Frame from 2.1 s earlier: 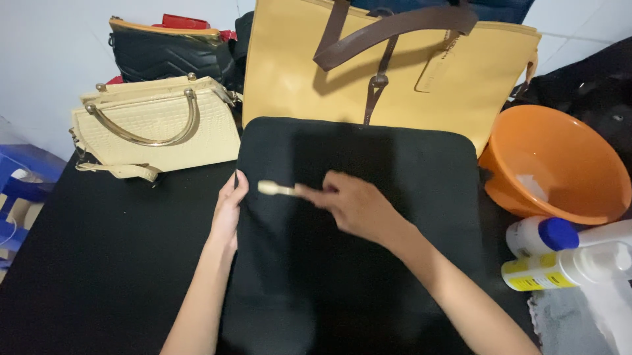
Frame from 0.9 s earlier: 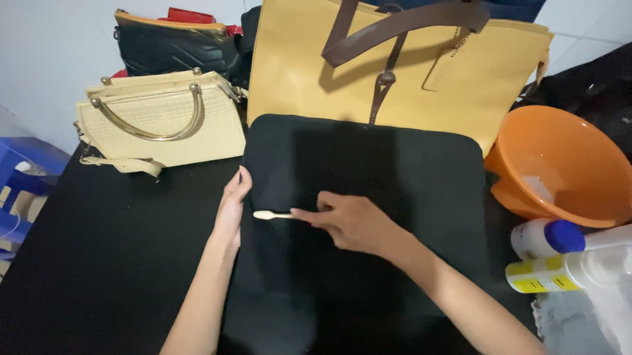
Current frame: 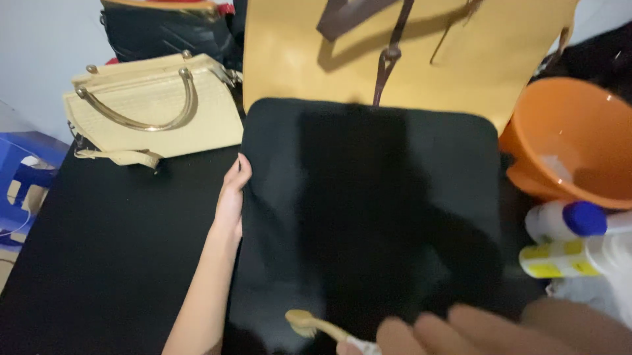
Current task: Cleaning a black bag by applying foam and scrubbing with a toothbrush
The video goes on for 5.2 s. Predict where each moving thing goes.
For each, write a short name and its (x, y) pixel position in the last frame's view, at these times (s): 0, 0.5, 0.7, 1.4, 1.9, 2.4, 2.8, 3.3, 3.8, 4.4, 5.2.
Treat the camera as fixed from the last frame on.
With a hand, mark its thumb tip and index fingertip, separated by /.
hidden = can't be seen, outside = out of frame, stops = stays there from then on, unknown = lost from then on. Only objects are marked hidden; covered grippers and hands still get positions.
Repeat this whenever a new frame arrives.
wooden toothbrush: (357, 344) (287, 307) (262, 294) (317, 144) (313, 194) (307, 207) (301, 201) (332, 168) (348, 128) (325, 143) (329, 143)
left hand: (244, 154)/(260, 144) (241, 156)/(254, 148) (240, 152)/(257, 141) (243, 152)/(255, 146) (249, 157)/(259, 147) (253, 157)/(268, 157) (246, 156)/(261, 151) (241, 155)/(251, 142) (242, 158)/(250, 142) (248, 158)/(259, 148) (250, 158)/(261, 148)

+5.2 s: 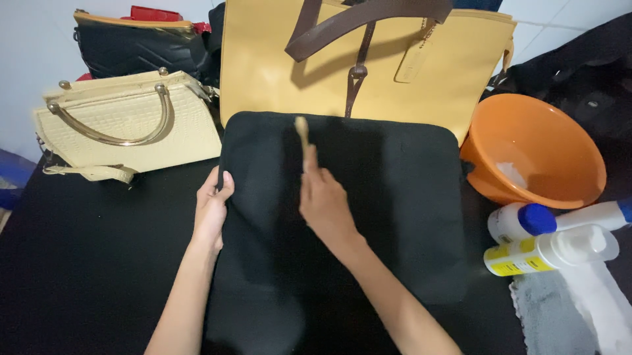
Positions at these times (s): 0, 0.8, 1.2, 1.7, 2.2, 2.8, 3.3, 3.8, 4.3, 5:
wooden toothbrush: (306, 154) (334, 159) (314, 162) (311, 149) (299, 167) (300, 193) (330, 147) (326, 154) (310, 179) (313, 135)
left hand: (229, 170)/(241, 160) (235, 167)/(242, 165) (244, 169)/(246, 165) (240, 165)/(246, 165) (236, 165)/(245, 163) (231, 163)/(245, 164) stops
right hand: (307, 180)/(312, 147) (329, 183)/(341, 155) (316, 185)/(319, 155) (332, 169)/(309, 141) (330, 167)/(294, 164) (325, 188)/(293, 190) (352, 161)/(324, 155) (348, 168)/(328, 165) (335, 171)/(308, 172) (332, 149)/(305, 143)

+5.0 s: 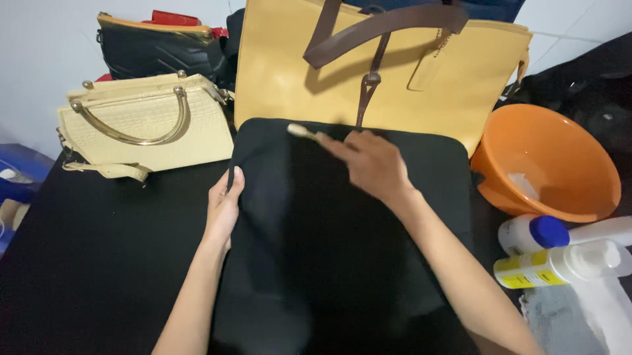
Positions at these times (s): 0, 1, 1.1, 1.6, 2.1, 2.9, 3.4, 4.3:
wooden toothbrush: (324, 140) (322, 152) (326, 145) (327, 149) (326, 148) (338, 139) (328, 162) (326, 173)
right hand: (343, 154)/(316, 148) (345, 159)/(316, 156) (352, 153)/(323, 147) (349, 156)/(332, 156) (350, 154)/(324, 149) (363, 151)/(337, 143) (361, 160)/(325, 155) (357, 169)/(327, 167)

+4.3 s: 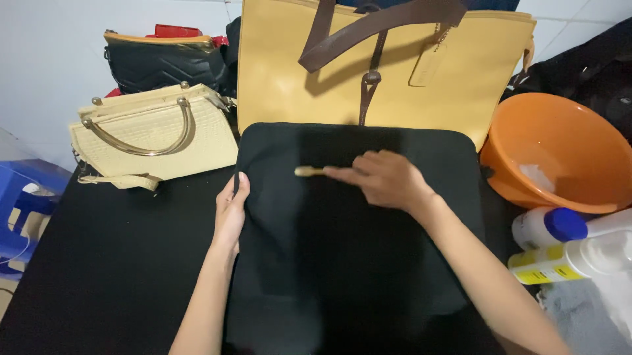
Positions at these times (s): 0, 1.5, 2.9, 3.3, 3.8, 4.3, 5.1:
wooden toothbrush: (331, 173) (350, 170) (388, 146) (364, 180) (404, 147) (430, 149) (412, 174)
right hand: (362, 168)/(332, 167) (384, 176)/(353, 162) (399, 180)/(394, 168) (402, 184)/(366, 167) (416, 174)/(394, 158) (442, 181)/(423, 155) (427, 206)/(420, 195)

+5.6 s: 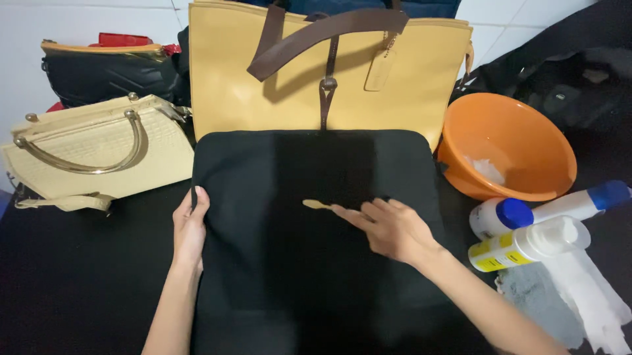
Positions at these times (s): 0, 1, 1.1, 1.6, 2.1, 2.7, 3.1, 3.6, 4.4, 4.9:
wooden toothbrush: (338, 209) (280, 172) (266, 209) (260, 217) (268, 184) (346, 222) outside outside (431, 256) (467, 283)
white and yellow foam pump bottle: (512, 248) (512, 248) (512, 248) (512, 248) (512, 248) (512, 248) (512, 248) (533, 256) (374, 297) (389, 318)
clear plastic bottle cap: (566, 235) (566, 235) (566, 235) (566, 235) (566, 235) (566, 235) (566, 235) (594, 253) (396, 271) (424, 292)
left hand: (203, 182)/(213, 174) (204, 182)/(220, 183) (203, 182)/(221, 182) (206, 183)/(221, 186) (204, 184)/(220, 181) (203, 188)/(209, 193) (188, 184)/(195, 179) (196, 213)/(203, 202) (387, 316)/(371, 277) (401, 345)/(395, 300)
right hand: (381, 218)/(353, 203) (304, 183)/(276, 180) (292, 201)/(266, 201) (283, 206)/(261, 207) (292, 195)/(263, 185) (379, 241)/(361, 243) (594, 249)/outside (546, 241)/(596, 244) (381, 280)/(385, 256) (417, 304)/(412, 276)

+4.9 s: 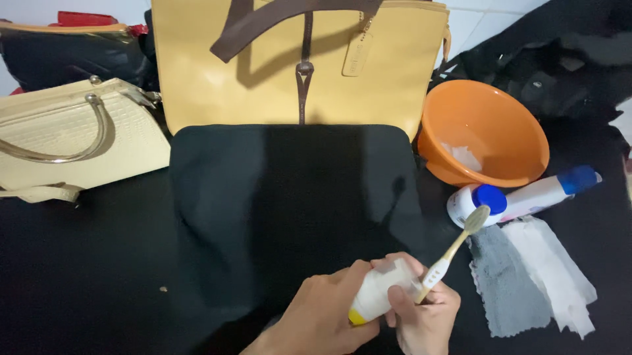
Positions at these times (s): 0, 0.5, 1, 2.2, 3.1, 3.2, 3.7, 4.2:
wooden toothbrush: (440, 266) (508, 227) (484, 234) (317, 281) stops
white and yellow foam pump bottle: (366, 303) (345, 304) (313, 313) (246, 296) stops
clear plastic bottle cap: (399, 276) (460, 239) (472, 253) (454, 252) stops
left hand: (376, 328)/(372, 285) (365, 318)/(353, 277) (334, 295)/(317, 258) (279, 286)/(278, 241) (278, 285)/(276, 239) (277, 286)/(278, 242) (279, 284)/(277, 248) (282, 286)/(279, 242)
right hand: (391, 288)/(389, 261) (468, 237)/(461, 232) (451, 265)/(483, 237) (324, 294)/(307, 257) (321, 295)/(301, 263) (322, 295)/(301, 262) (319, 300)/(299, 265) (322, 295)/(300, 264)

